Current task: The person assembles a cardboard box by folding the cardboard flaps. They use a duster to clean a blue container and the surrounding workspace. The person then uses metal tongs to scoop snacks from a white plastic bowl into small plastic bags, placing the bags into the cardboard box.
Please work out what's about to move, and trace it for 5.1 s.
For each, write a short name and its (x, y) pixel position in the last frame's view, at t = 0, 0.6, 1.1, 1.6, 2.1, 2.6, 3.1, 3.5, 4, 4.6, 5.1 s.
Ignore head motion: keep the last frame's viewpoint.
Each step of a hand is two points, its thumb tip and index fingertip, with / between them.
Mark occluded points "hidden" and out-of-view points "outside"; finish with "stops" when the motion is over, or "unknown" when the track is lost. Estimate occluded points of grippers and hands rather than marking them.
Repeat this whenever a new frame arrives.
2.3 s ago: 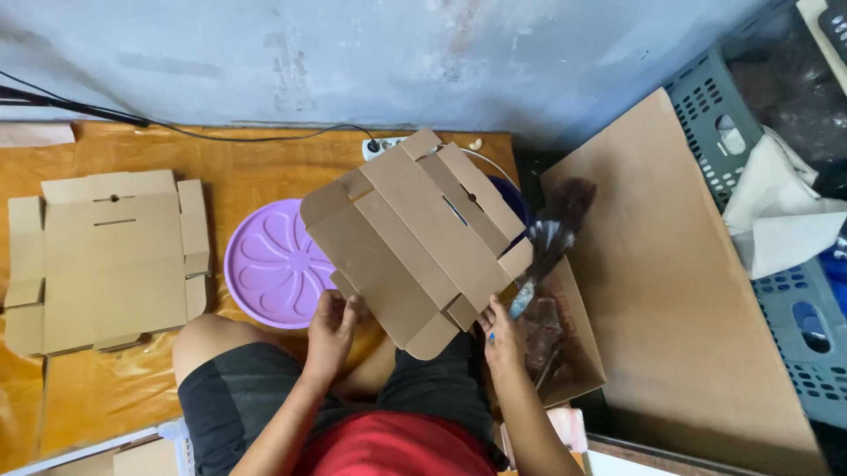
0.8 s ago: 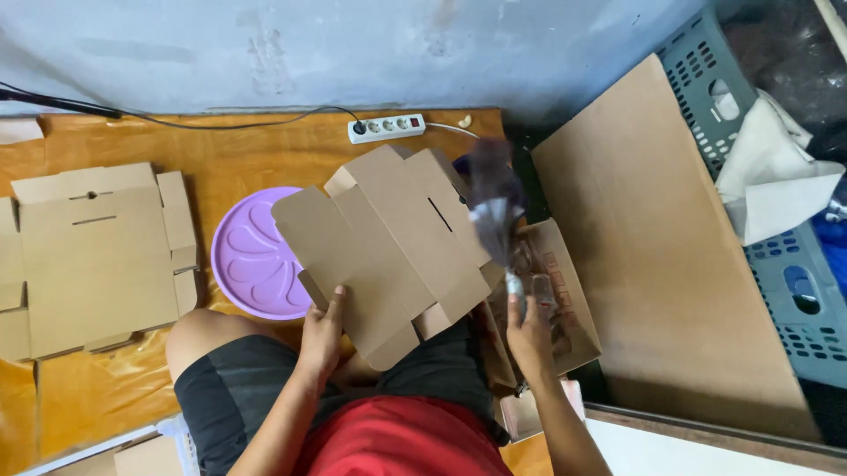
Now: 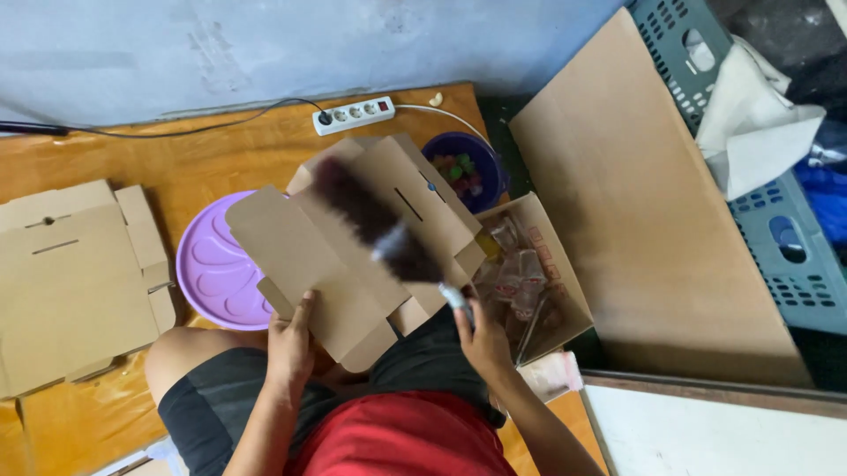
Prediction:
brown cardboard folding box: (357, 249) (344, 243) (345, 241) (338, 248) (386, 205) (350, 297) (351, 251) (327, 218) (350, 239) (347, 264) (340, 277)
feather duster with blue handle: (386, 241) (540, 259) (531, 248) (526, 283) stops
left hand: (306, 297)/(313, 293) (303, 297)/(310, 290) (306, 292)/(303, 288) (302, 276)/(298, 270) (204, 296)/(153, 245) (321, 343)/(281, 260) (268, 311)/(267, 258) (222, 315)/(243, 301) (171, 300)/(212, 260) (194, 249)/(190, 185) (190, 248)/(211, 206)
right hand: (458, 316)/(469, 301) (476, 270)/(460, 280) (477, 255)/(474, 269) (436, 315)/(471, 258) (499, 207)/(505, 198) (380, 274)/(346, 253) (336, 290)/(314, 275) (521, 224)/(514, 176) (510, 199)/(470, 186) (487, 200)/(473, 166) (470, 198)/(454, 174)

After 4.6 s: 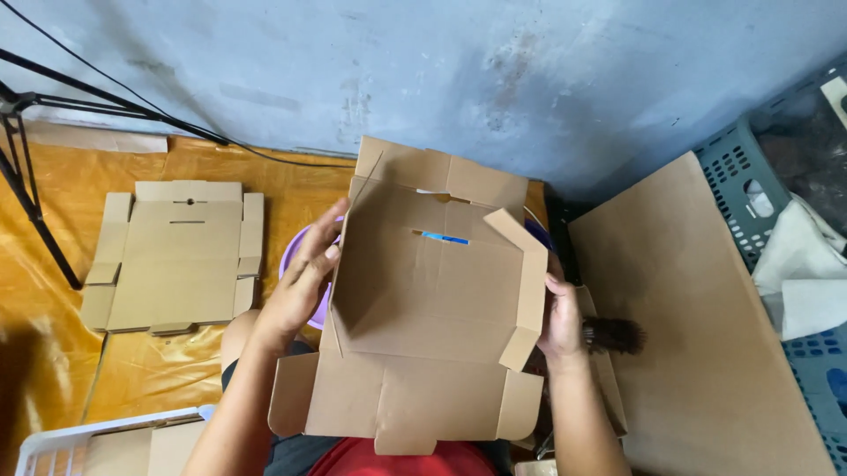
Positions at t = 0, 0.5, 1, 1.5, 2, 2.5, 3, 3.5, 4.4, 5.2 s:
brown cardboard folding box: (426, 297) (422, 305) (422, 307) (422, 319) (417, 320) (415, 321) (383, 186) (402, 251) (385, 260) (382, 262)
left hand: (330, 249)/(340, 204) (334, 246)/(350, 222) (330, 250)/(356, 229) (328, 242)/(342, 217) (330, 239)/(352, 214) (412, 264)/(428, 241) (342, 254)/(323, 226) (221, 252)/(252, 213) (272, 261)/(293, 246) (266, 254)/(272, 233)
right hand: (551, 277)/(542, 247) (541, 270)/(528, 249) (539, 265)/(527, 246) (524, 255)/(518, 227) (496, 246)/(499, 232) (468, 234)/(471, 219) (450, 309)/(490, 254) (486, 275)/(489, 244) (491, 250)/(466, 251) (498, 257)/(485, 238)

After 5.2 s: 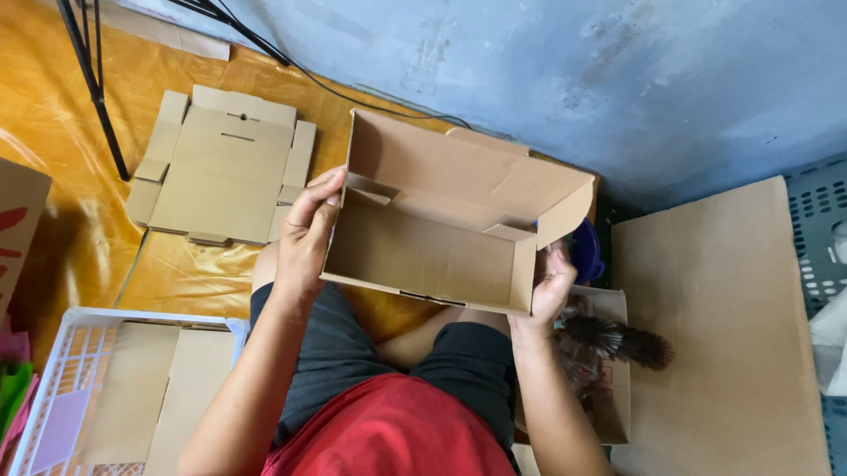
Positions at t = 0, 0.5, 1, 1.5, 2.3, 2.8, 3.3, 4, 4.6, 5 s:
brown cardboard folding box: (443, 231) (444, 238) (402, 278) (385, 221) (378, 220) (382, 227) (382, 227) (382, 227) (374, 218) (364, 215)
clear sealed water cup with red label: hidden hidden hidden hidden (599, 355) (566, 369) (569, 378) (482, 339) (395, 276) (399, 251)
left hand: (338, 197)/(349, 177) (347, 198)/(349, 179) (323, 242)/(330, 235) (313, 188)/(318, 178) (293, 249)/(292, 236) (355, 355)/(354, 340) (380, 390)/(384, 377) (463, 371)/(453, 307) (393, 307)/(371, 255) (395, 283)/(384, 235)
right hand: (564, 254)/(555, 231) (518, 259)/(534, 245) (490, 270)/(488, 263) (466, 211)/(468, 215) (520, 352)/(520, 346) (562, 388)/(578, 389) (565, 384)/(582, 391) (497, 337)/(499, 330) (437, 241)/(433, 219) (438, 228)/(432, 216)

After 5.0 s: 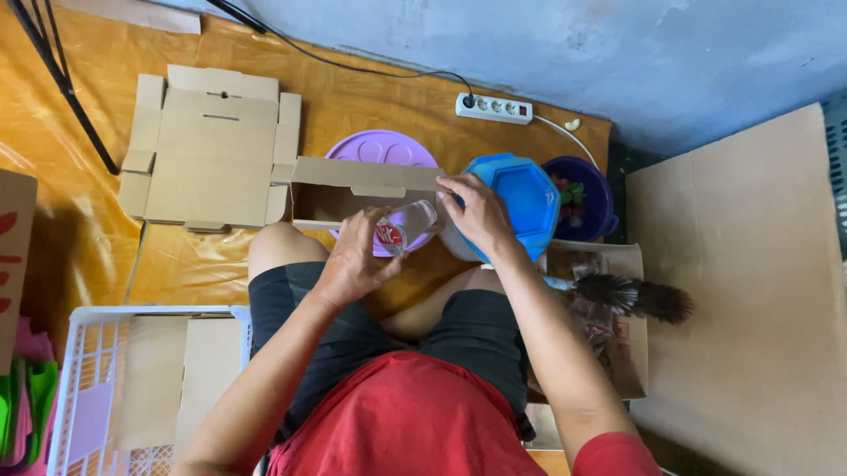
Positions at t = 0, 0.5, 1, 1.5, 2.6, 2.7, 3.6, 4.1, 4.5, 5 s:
clear sealed water cup with red label: (404, 226) (415, 205) (417, 209) (417, 209) (425, 205) stops
left hand: (403, 259)/(387, 211) (408, 228)/(388, 208) (403, 206)/(385, 214) (390, 208)/(397, 203) (300, 279)/(301, 267) (295, 280)/(296, 270) (283, 293)/(283, 289) (285, 295)/(284, 290) (287, 295)/(286, 291) (311, 274)/(310, 269)
right hand: (443, 197)/(436, 184) (443, 192)/(438, 179) (443, 194)/(438, 178) (443, 200)/(440, 179) (607, 231)/(604, 227) (599, 229)/(597, 222) (535, 216)/(540, 217) (539, 217)/(538, 220) (530, 207)/(529, 208) (524, 221)/(525, 215)

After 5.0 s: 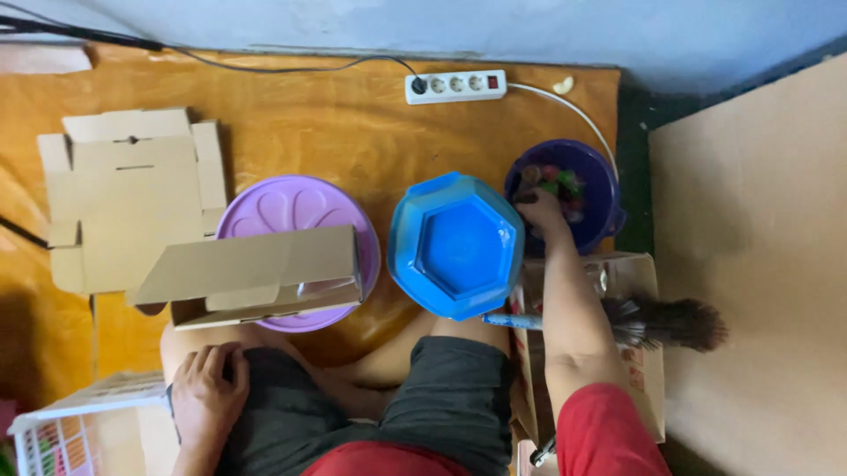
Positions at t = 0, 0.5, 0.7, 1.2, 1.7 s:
brown cardboard folding box: (254, 278) (254, 278) (254, 278) (272, 280) (289, 264)
handful of small colorful jelly cups: (527, 198) (566, 181) (464, 301) (361, 255) hidden
left hand: (235, 356)/(234, 351) (214, 349)/(187, 333) (189, 323)/(134, 308) (181, 292)/(178, 282) (182, 290)/(179, 277)
right hand: (518, 209)/(520, 198) (575, 176)/(580, 159) (473, 293)/(472, 262) (377, 261)/(376, 250) (363, 280)/(362, 255)

